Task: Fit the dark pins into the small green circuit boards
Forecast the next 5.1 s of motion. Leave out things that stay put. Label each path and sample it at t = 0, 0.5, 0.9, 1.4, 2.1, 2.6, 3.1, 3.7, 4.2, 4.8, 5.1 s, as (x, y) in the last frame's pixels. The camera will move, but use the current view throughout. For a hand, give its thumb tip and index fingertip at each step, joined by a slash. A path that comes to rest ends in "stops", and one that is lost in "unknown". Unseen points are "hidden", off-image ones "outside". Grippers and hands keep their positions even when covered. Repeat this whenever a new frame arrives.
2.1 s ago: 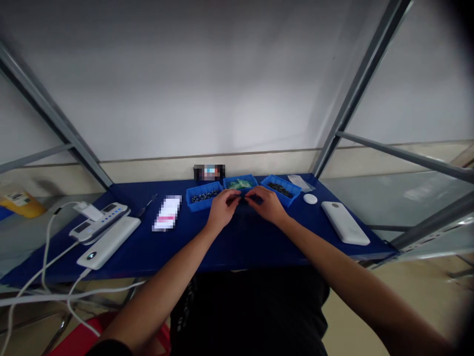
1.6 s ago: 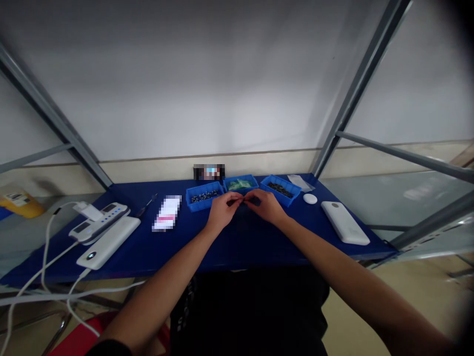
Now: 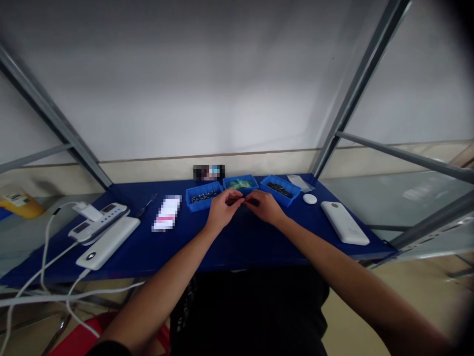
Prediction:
small green circuit board with pin: (244, 200) (249, 193) (264, 181) hidden hidden hidden hidden hidden hidden hidden hidden
left hand: (244, 200)/(240, 195) (248, 215)/(258, 214) (247, 213)/(251, 212) (241, 203)/(243, 196) (242, 200)/(245, 196) (243, 202)/(241, 199) (244, 201)/(241, 192) (243, 199)/(243, 192) (242, 201)/(240, 200) (243, 201)/(241, 197) (240, 197)/(239, 191)
right hand: (246, 202)/(245, 202) (249, 192)/(249, 193) (265, 184)/(263, 184) (250, 200)/(245, 197) (247, 202)/(245, 202) (250, 199)/(246, 197) (250, 202)/(243, 192) (246, 202)/(243, 197) (249, 198)/(246, 196) (247, 204)/(244, 198) (250, 200)/(244, 189)

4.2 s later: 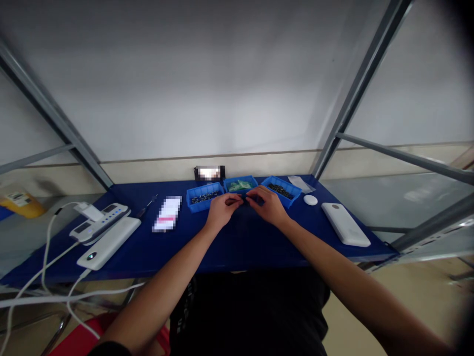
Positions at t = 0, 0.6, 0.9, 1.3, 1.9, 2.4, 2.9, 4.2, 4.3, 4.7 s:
right hand: (249, 199)/(246, 197) (248, 205)/(244, 199) (250, 200)/(245, 190) (250, 194)/(257, 181) (279, 183)/(280, 175) (252, 208)/(243, 209) (253, 201)/(245, 198) (251, 200)/(247, 199) (250, 202)/(246, 201) (251, 202)/(244, 193)

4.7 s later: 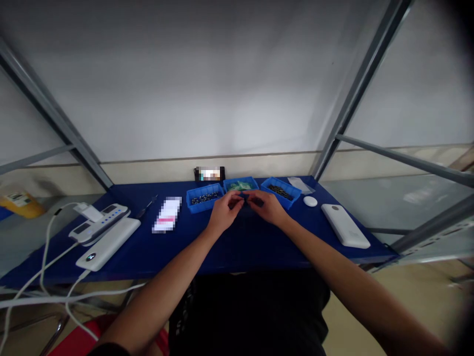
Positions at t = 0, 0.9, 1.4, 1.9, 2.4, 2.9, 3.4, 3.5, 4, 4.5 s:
small green circuit board with pin: (245, 198) (244, 200) (247, 201) (247, 197) (267, 182) hidden hidden hidden hidden hidden
right hand: (251, 203)/(244, 194) (250, 201)/(247, 199) (249, 204)/(247, 190) (249, 198)/(253, 186) (268, 185)/(268, 182) (257, 202)/(254, 199) (263, 217)/(253, 208) (268, 217)/(256, 210) (251, 209)/(246, 211) (248, 205)/(244, 207)

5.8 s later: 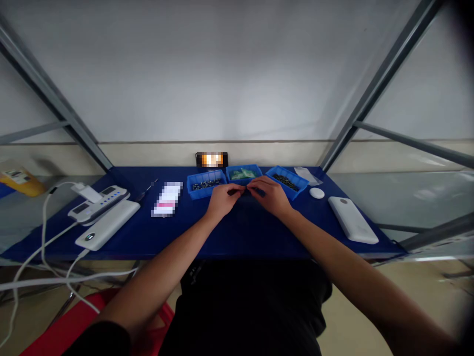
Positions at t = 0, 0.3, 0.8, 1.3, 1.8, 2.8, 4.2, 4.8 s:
right hand: (252, 189)/(247, 189) (251, 193)/(248, 190) (251, 189)/(249, 186) (252, 189)/(247, 185) (252, 193)/(249, 193) (285, 174)/(281, 173) (251, 194)/(249, 191) (250, 194)/(249, 192)

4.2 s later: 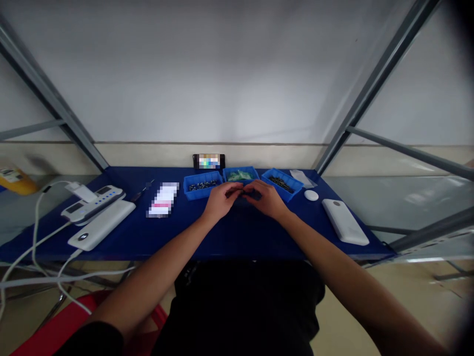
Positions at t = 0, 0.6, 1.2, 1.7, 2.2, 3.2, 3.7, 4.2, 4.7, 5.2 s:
small green circuit board with pin: (243, 189) (243, 191) (244, 186) (276, 168) hidden hidden hidden hidden hidden hidden
left hand: (242, 192)/(243, 186) (242, 192)/(240, 185) (239, 188)/(235, 174) (239, 189)/(236, 177) (239, 189)/(238, 179) (238, 190)/(239, 181) (240, 192)/(243, 186) (241, 194)/(247, 189) (242, 193)/(245, 186) (238, 191)/(241, 188)
right hand: (247, 195)/(245, 192) (246, 195)/(244, 193) (249, 188)/(245, 187) (274, 173)/(277, 172) (255, 195)/(254, 191) (251, 203)/(245, 204) (251, 194)/(247, 194) (248, 197)/(246, 194) (249, 191)/(248, 190) (246, 195)/(244, 192)

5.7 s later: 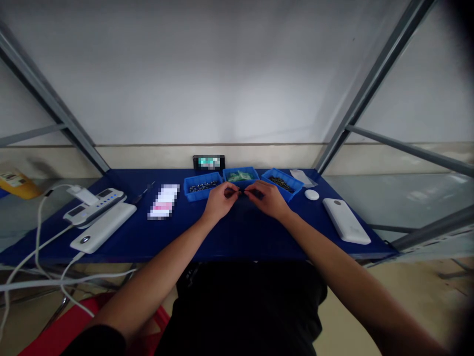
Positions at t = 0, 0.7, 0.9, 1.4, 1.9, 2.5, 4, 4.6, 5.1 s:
blue plastic parts bin: (282, 183) (282, 183) (282, 183) (282, 183) (278, 182) (283, 175) (247, 187) (240, 187) (240, 187)
left hand: (239, 193)/(238, 192) (242, 190)/(239, 185) (238, 187)/(237, 182) (239, 189)/(240, 189) (239, 190)/(239, 190) (246, 198)/(243, 189) (254, 215)/(249, 185) (255, 216)/(252, 190) (256, 217)/(252, 190)
right hand: (248, 193)/(245, 193) (246, 195)/(245, 195) (249, 188)/(245, 190) (271, 175)/(270, 175) (278, 193)/(286, 173) (287, 177)/(299, 154) (248, 206)/(254, 169) (245, 205)/(251, 171) (245, 203)/(250, 172)

